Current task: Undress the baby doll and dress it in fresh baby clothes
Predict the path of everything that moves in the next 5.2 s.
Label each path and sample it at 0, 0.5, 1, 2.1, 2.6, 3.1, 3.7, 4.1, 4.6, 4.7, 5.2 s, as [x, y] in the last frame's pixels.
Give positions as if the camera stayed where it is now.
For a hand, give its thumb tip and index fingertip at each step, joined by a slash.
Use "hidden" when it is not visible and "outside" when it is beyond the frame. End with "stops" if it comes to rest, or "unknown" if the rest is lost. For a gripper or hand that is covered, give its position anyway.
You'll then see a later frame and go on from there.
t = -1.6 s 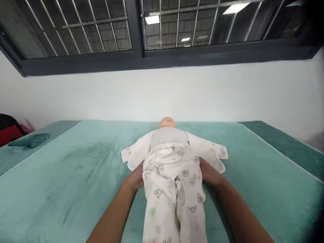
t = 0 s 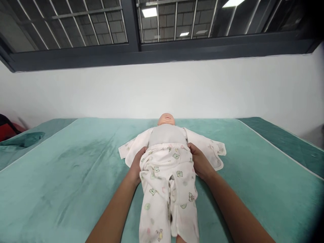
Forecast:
white printed baby pants: [169, 188] [169, 189] [171, 189] [170, 169] [171, 169] [172, 175] [174, 175] [173, 175] [173, 175] [174, 175] [176, 173]
left hand: [152, 156]/[149, 156] [151, 153]/[151, 149] [154, 151]/[151, 153] [153, 126]/[151, 130] [156, 128]/[159, 127] [151, 141]/[154, 136] [156, 147]/[156, 143] [157, 144]/[157, 141] [157, 146]/[159, 145] [157, 146]/[159, 144] [160, 151]/[161, 143]
right hand: [182, 153]/[186, 152] [184, 153]/[185, 150] [185, 154]/[187, 152] [176, 126]/[179, 130] [176, 127]/[177, 128] [185, 141]/[183, 141] [182, 146]/[177, 142] [181, 145]/[177, 141] [181, 144]/[177, 141] [182, 142]/[178, 140] [181, 144]/[178, 144]

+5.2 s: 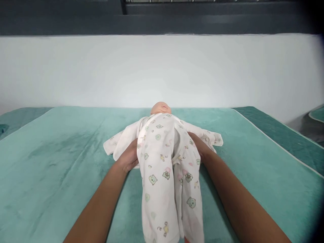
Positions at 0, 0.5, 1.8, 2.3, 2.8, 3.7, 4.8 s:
white printed baby pants: [170, 170] [167, 172] [165, 170] [167, 167] [167, 182] [168, 166] [171, 200]
left hand: [152, 146]/[153, 137] [148, 143]/[152, 139] [139, 153]/[139, 145] [145, 221]/[149, 209] outside [173, 237]/[186, 229] outside
right hand: [176, 138]/[172, 137] [175, 139]/[171, 137] [192, 151]/[189, 142] [170, 231]/[165, 226] outside [197, 230]/[191, 224] unknown

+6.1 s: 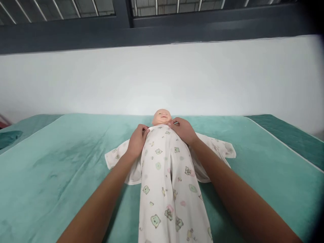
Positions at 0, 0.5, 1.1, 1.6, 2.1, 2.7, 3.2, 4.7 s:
white printed baby pants: [168, 180] [171, 213] stops
white printed long-sleeved baby shirt: [206, 143] [196, 153] [180, 155] [175, 153] [173, 159] [166, 153] [167, 158] [168, 158]
left hand: [147, 131]/[148, 131] [131, 149]/[125, 145] [125, 149]/[124, 151] [136, 151]/[136, 155] [128, 144]/[133, 134] [159, 185]/[167, 166] [141, 183]/[143, 183] [165, 121]/[166, 124]
right hand: [170, 123]/[171, 126] [209, 143]/[216, 149] [170, 139]/[172, 138] [186, 179]/[180, 177] [183, 143]/[184, 152] [171, 128]/[171, 131] [165, 132]/[173, 136] [170, 124]/[167, 124]

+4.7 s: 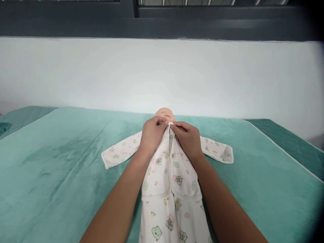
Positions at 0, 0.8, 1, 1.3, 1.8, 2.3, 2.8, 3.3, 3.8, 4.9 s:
left hand: [168, 122]/[169, 125] [172, 126]/[170, 125] [169, 128]/[170, 125] [166, 128]/[168, 123] [165, 127]/[168, 126] [166, 139]/[167, 140] [169, 138]/[168, 141] [172, 136]/[171, 137] [169, 136]/[169, 135] [168, 140]/[168, 138]
right hand: [174, 125]/[170, 125] [172, 130]/[169, 127] [170, 132]/[169, 127] [167, 131]/[169, 126] [172, 129]/[170, 126] [173, 144]/[177, 147] [177, 141]/[178, 145] [177, 138]/[174, 140] [174, 142]/[172, 139] [174, 143]/[173, 141]

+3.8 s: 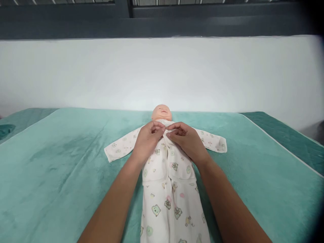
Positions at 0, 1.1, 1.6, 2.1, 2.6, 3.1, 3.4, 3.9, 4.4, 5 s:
left hand: [165, 128]/[165, 128] [165, 132]/[164, 131] [163, 133]/[167, 133] [163, 132]/[165, 133] [163, 135]/[163, 141] [168, 148]/[166, 149] [170, 145]/[167, 145] [168, 146]/[168, 145] [169, 147]/[167, 145] [170, 148]/[167, 142]
right hand: [170, 134]/[168, 131] [170, 134]/[169, 133] [171, 133]/[170, 132] [170, 133]/[171, 131] [168, 142]/[177, 148] [176, 149]/[180, 155] [173, 147]/[175, 150] [171, 149]/[172, 148] [169, 153]/[171, 151] [164, 157]/[163, 148]

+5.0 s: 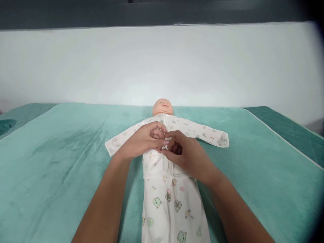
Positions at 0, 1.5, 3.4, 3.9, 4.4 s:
white printed baby pants: [172, 198] [172, 198] [172, 216] [171, 194] [171, 194]
white printed long-sleeved baby shirt: [167, 144] [165, 142] [169, 147] [169, 147] [167, 133]
left hand: [171, 141]/[167, 136] [114, 146]/[117, 131] outside outside/[133, 237] [156, 143]/[154, 132]
right hand: [164, 151]/[164, 141] [219, 139]/[218, 133] outside outside [192, 133]/[184, 141]

